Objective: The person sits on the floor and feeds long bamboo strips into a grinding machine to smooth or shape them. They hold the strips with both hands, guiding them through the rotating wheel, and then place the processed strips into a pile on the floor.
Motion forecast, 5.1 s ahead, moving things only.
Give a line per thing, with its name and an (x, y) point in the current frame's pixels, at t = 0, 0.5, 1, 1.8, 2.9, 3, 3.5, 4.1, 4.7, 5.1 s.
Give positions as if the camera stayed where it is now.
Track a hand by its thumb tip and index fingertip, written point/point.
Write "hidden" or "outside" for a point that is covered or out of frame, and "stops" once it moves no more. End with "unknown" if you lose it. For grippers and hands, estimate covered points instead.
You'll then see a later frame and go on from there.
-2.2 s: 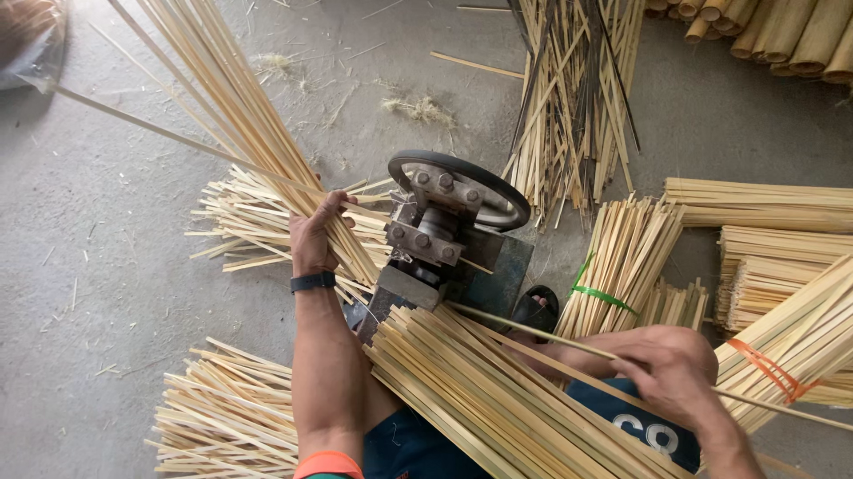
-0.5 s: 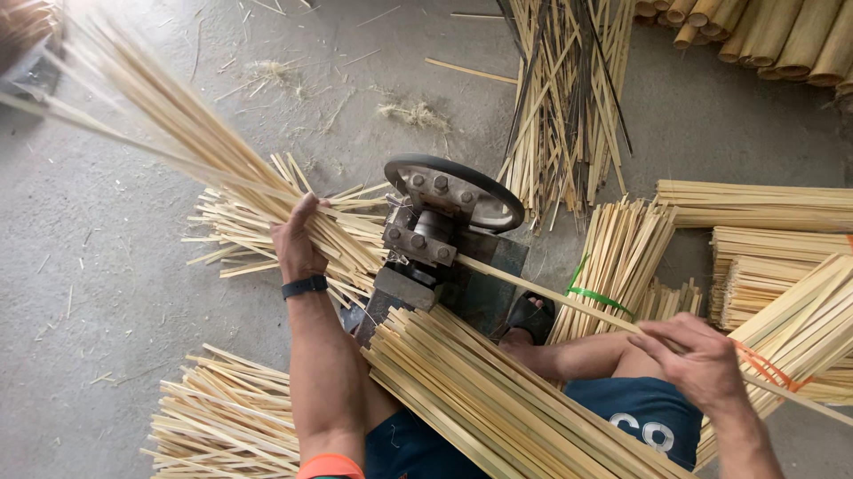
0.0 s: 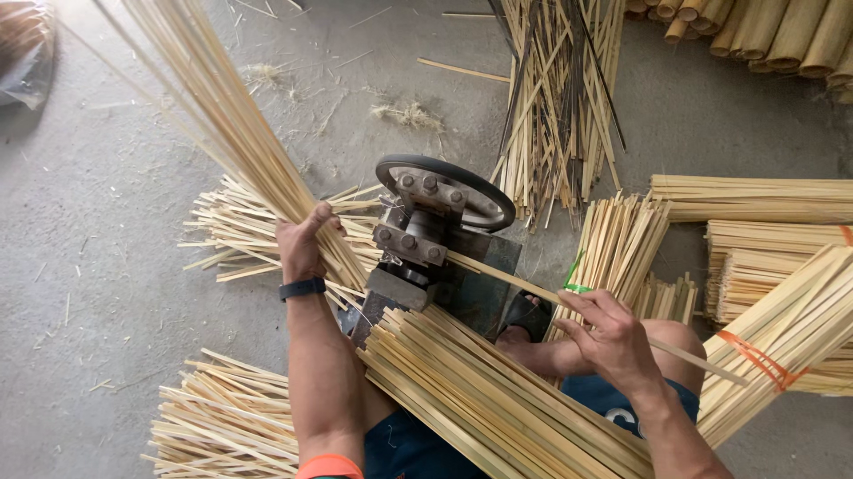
bunch of thin bamboo strips: (240, 126) (250, 134) (227, 144) (233, 139) (245, 138) (240, 138) (178, 195) (219, 144) (266, 132) (240, 142)
long bamboo strip: (597, 315) (232, 164) (178, 159) hidden hidden hidden hidden hidden hidden hidden
long bamboo strip: hidden hidden (642, 356) (636, 331) (201, 160) (196, 160) hidden hidden hidden hidden
long bamboo strip: hidden hidden hidden hidden (636, 356) (630, 359) (636, 362) (641, 330) (300, 193) (214, 169)
long bamboo strip: hidden hidden hidden hidden hidden hidden hidden hidden (629, 360) (680, 344)
left hand: (326, 204)/(317, 199) (334, 206)/(319, 197) (315, 210)/(290, 198) (322, 209)/(315, 203) (328, 199)/(316, 196) (324, 199)/(316, 196) (251, 211)/(255, 209) (310, 207)/(296, 203) (338, 204)/(326, 197) (313, 203)/(306, 194)
right hand: (567, 321)/(566, 304) (563, 399)/(562, 397) (640, 357)/(635, 353) (602, 323)/(596, 321) (529, 344)/(532, 334) (588, 356)/(578, 344) (752, 401)/(754, 392) (763, 397)/(768, 394) (616, 375)/(624, 353) (705, 363)/(703, 357)

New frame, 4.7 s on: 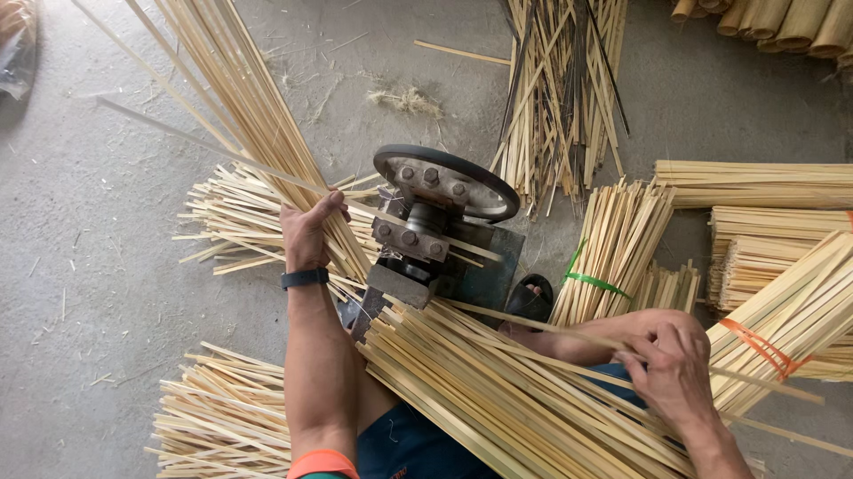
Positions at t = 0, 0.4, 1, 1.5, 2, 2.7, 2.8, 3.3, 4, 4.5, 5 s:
bunch of thin bamboo strips: (264, 120) (237, 130) (231, 128) (252, 131) (206, 160) (236, 127) (223, 134) (55, 328) (231, 428) hidden hidden
long bamboo strip: (300, 182) (212, 158) hidden hidden hidden hidden hidden hidden hidden hidden hidden
long bamboo strip: (633, 350) (685, 334) (639, 317) (278, 172) (189, 182) hidden hidden hidden hidden hidden hidden
long bamboo strip: hidden hidden hidden hidden (660, 325) (241, 166) (178, 148) hidden hidden hidden hidden
long bamboo strip: hidden hidden hidden hidden hidden hidden hidden hidden (626, 340) (604, 301) (230, 151)
left hand: (339, 194)/(326, 186) (313, 193)/(306, 184) (319, 197)/(305, 188) (331, 196)/(311, 186) (293, 200)/(293, 199) (320, 191)/(312, 182) (307, 191)/(300, 184) (178, 321)/(141, 330) (255, 343)/(201, 377) (330, 191)/(316, 181) (323, 189)/(331, 178)
right hand: (620, 365)/(628, 343) (711, 353)/(709, 348) (615, 326)/(620, 310) (619, 396)/(624, 387) (589, 307)/(584, 301) (583, 356)/(578, 343) (575, 365)/(570, 350) (537, 369)/(543, 365) (632, 339)/(629, 329) (592, 313)/(590, 295) (556, 386)/(557, 368)

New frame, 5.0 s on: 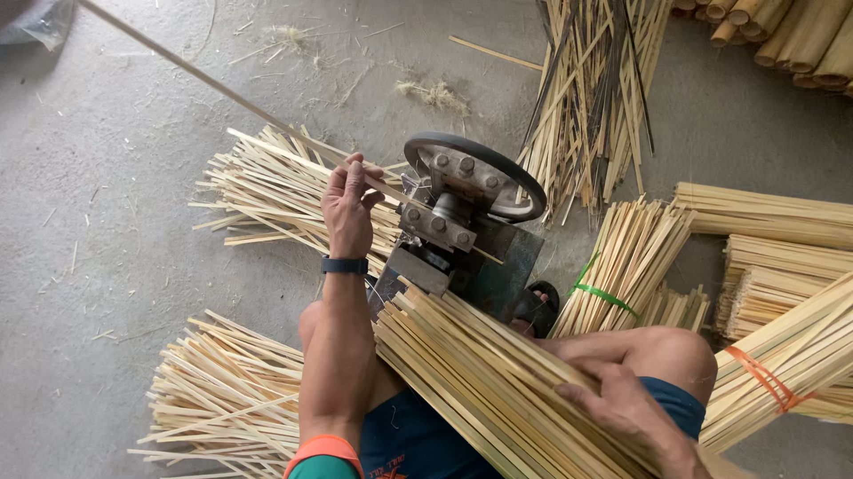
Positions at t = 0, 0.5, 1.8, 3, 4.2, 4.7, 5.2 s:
long bamboo strip: (267, 117) (259, 110) (310, 98) (318, 86) (308, 84) hidden hidden
long bamboo strip: hidden hidden hidden (429, 212) (322, 83) hidden hidden
long bamboo strip: hidden hidden hidden hidden (324, 159) (255, 106) hidden
long bamboo strip: hidden hidden hidden hidden hidden (671, 338) (410, 203)
left hand: (354, 166)/(362, 156) (335, 165)/(344, 153) (348, 170)/(358, 167) (364, 163)/(377, 168) (353, 160)/(367, 167) (312, 165)/(338, 164) (347, 157)/(362, 166)
right hand: (562, 387)/(563, 370) (600, 361)/(598, 355) (617, 378)/(619, 373) (606, 351)/(602, 344) (603, 366)/(599, 362) (654, 330)/(648, 326) (616, 354)/(612, 335)

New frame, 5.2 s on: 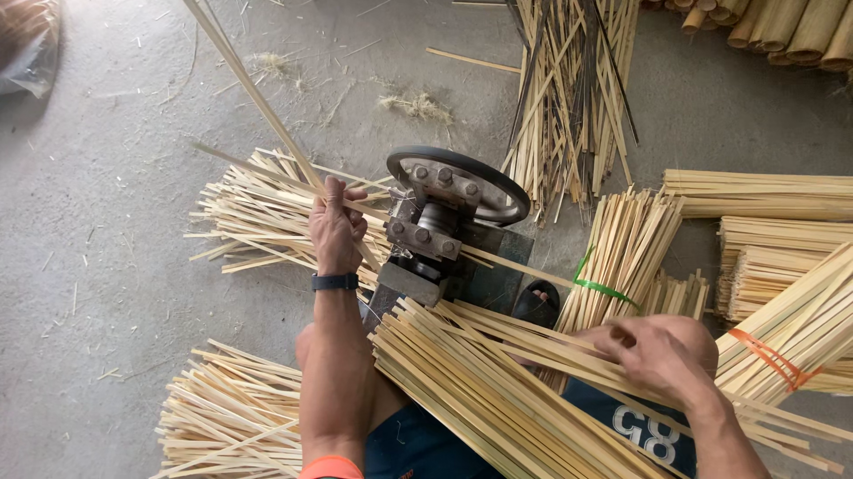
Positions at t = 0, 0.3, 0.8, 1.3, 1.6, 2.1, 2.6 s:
long bamboo strip: (393, 220) (202, 147) hidden hidden hidden hidden hidden
long bamboo strip: hidden (661, 349) (657, 321) (417, 230) (234, 150) (211, 142) hidden
long bamboo strip: hidden hidden hidden hidden hidden (661, 326) (382, 214)
left hand: (326, 180)/(343, 188) (315, 182)/(337, 186) (301, 188)/(320, 191) (331, 179)/(345, 186) (324, 181)/(340, 185) (297, 192)/(319, 193) (332, 184)/(343, 194)
right hand: (612, 351)/(607, 331) (637, 347)/(630, 339) (636, 315)/(630, 310) (624, 351)/(621, 336) (610, 368)/(605, 362) (646, 323)/(641, 320) (602, 345)/(603, 335)

